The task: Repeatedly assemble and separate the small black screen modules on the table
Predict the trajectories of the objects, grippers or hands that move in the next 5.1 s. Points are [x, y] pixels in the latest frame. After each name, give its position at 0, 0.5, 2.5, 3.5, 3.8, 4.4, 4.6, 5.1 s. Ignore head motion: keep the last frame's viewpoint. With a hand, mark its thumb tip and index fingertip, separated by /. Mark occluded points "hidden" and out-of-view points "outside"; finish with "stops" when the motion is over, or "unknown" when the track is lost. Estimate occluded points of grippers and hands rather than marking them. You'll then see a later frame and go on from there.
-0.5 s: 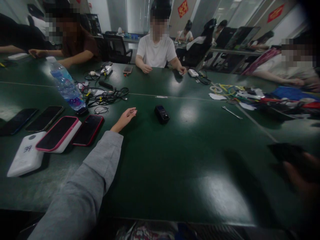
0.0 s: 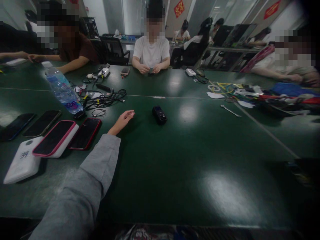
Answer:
black plastic module shell: hidden [255, 159] [147, 115] [147, 114] [147, 114] [148, 113] stops
left hand: [133, 114]/[134, 111] [134, 116]/[135, 113] [140, 125]/[144, 115] [141, 123]/[144, 115] [143, 119]/[144, 111] [148, 124]/[146, 122] stops

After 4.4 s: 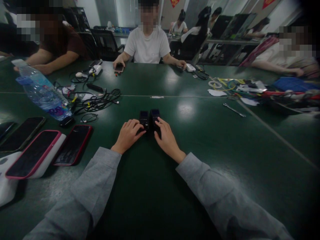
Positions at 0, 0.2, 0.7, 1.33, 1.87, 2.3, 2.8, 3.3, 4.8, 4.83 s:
right hand: [157, 132]/[154, 121] [158, 131]/[156, 123] [158, 129]/[158, 125] [156, 130]/[155, 126] [157, 128]/[157, 126] [154, 131]/[152, 128] stops

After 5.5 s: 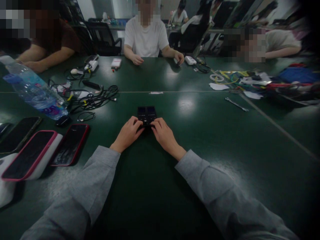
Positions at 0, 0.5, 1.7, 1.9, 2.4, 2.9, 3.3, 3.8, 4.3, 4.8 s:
black plastic module shell: [142, 116] [142, 116] [141, 116] [141, 116] [139, 115] [139, 115] [140, 115] [140, 115] [139, 117] [130, 114]
black plastic module shell: [151, 115] [151, 115] [156, 114] [158, 114] [164, 113] [168, 113] [168, 112] [155, 111] [152, 114] [153, 116]
left hand: [142, 129]/[142, 125] [142, 129]/[142, 125] [142, 128]/[141, 125] [142, 127]/[141, 124] [141, 126]/[139, 123] [141, 127]/[140, 123] [141, 127]/[140, 123] [140, 127]/[140, 123] [141, 128]/[141, 124] [130, 128]/[129, 124]
right hand: [154, 128]/[150, 125] [153, 128]/[150, 125] [156, 125]/[156, 123] [157, 124]/[157, 122] [163, 123]/[164, 120] [165, 123]/[168, 120] [166, 121]/[168, 120] [152, 124]/[154, 122] [153, 127]/[151, 121] [153, 131]/[152, 122]

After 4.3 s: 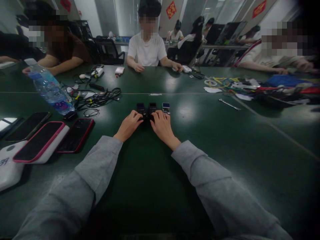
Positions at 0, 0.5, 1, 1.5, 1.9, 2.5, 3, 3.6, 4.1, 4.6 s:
black plastic module shell: [141, 111] [132, 107] [129, 113] [130, 113] [132, 113] stops
circuit board with small screen: [166, 109] [166, 109] [166, 109] [166, 109] [166, 109] [166, 109] [166, 109] [158, 111] stops
left hand: [142, 121]/[142, 118] [133, 120]/[131, 117] [129, 121]/[129, 117] [130, 121]/[130, 117] [131, 123]/[132, 117] [132, 123]/[133, 116] [132, 121]/[131, 111] [132, 121]/[133, 112] stops
right hand: [153, 120]/[152, 115] [153, 123]/[152, 115] [152, 123]/[151, 115] [153, 123]/[151, 115] [152, 124]/[148, 115] [152, 123]/[148, 117] [170, 114]/[174, 106] [160, 115]/[161, 109] stops

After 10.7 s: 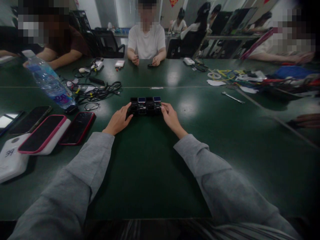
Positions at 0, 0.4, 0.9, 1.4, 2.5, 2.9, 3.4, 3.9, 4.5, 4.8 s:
left hand: [132, 116]/[131, 102] [132, 116]/[131, 103] [132, 116]/[132, 104] [132, 116]/[132, 104] [131, 115]/[131, 107] [132, 114]/[132, 107] [131, 114]/[131, 106] [128, 110]/[130, 104] [127, 114]/[127, 109] [127, 114]/[127, 110]
right hand: [162, 107]/[161, 104] [161, 107]/[161, 104] [161, 107]/[160, 104] [161, 107]/[160, 103] [159, 109]/[159, 105] [158, 110]/[158, 104] [158, 110]/[159, 104] [164, 108]/[162, 102] [156, 115]/[154, 105] [155, 116]/[154, 105]

